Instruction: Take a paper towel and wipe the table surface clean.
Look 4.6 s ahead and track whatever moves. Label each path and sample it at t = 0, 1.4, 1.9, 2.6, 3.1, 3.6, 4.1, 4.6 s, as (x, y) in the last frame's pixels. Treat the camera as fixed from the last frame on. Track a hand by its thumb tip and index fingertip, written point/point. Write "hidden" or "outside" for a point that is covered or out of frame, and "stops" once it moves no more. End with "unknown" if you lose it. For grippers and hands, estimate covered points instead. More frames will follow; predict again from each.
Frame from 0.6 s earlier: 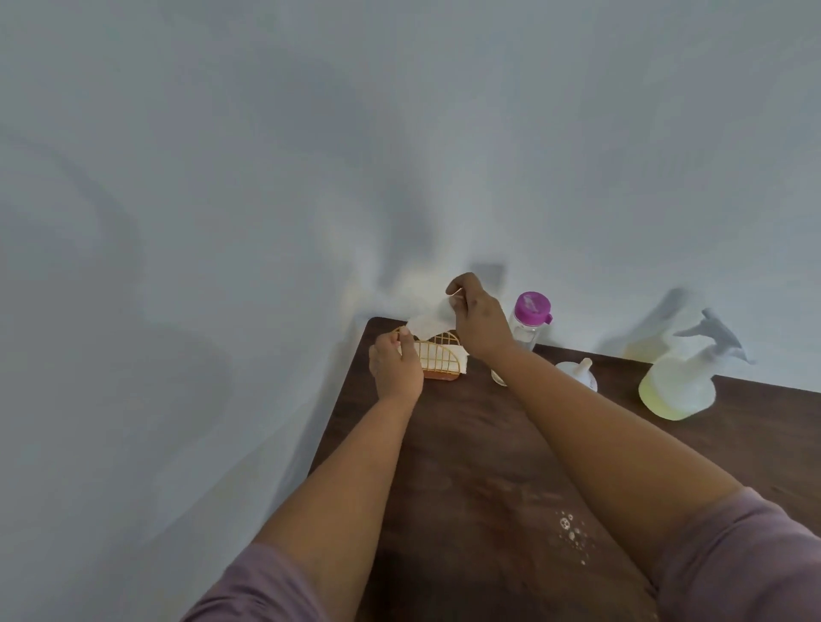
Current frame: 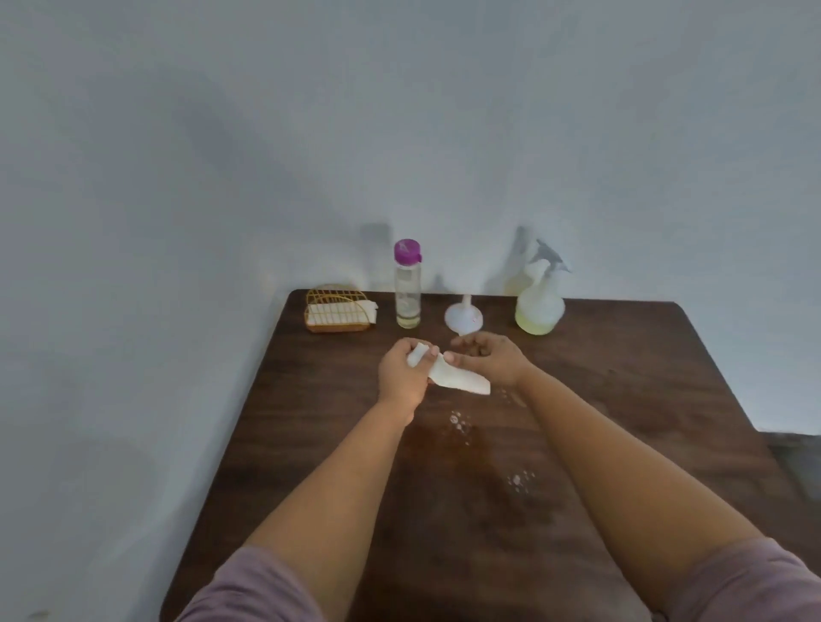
white folded paper towel: (449, 372) (526, 434) (506, 396) (551, 390) (517, 433) (466, 497) (576, 513) (537, 440)
left hand: (432, 349)/(431, 350) (432, 430)/(423, 401) (396, 411)/(391, 390) (381, 413)/(388, 384) (377, 423)/(392, 386) (400, 460)/(398, 423) (394, 477)/(391, 444) (382, 448)/(377, 423)
right hand: (443, 354)/(452, 349) (495, 459)/(499, 418) (464, 397)/(486, 377) (515, 389)/(551, 378) (472, 436)/(499, 410) (432, 538)/(436, 481) (524, 504)/(555, 481) (500, 440)/(520, 415)

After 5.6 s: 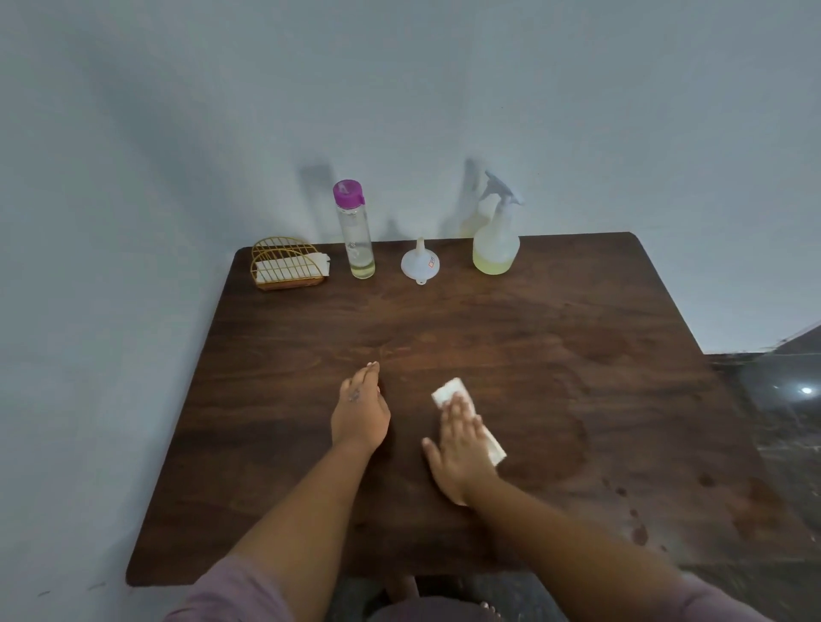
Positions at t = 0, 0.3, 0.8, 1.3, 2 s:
white folded paper towel: (468, 421) (476, 400) (481, 443) (496, 411) (649, 367)
left hand: (373, 387)/(374, 360) (397, 420)/(404, 385) (449, 465)/(443, 420) (483, 397)/(489, 400) (633, 359)/(634, 357)
right hand: (426, 437)/(450, 401) (457, 427)/(465, 387) (500, 455)/(488, 448) (491, 397)/(496, 399) (641, 371)/(639, 364)

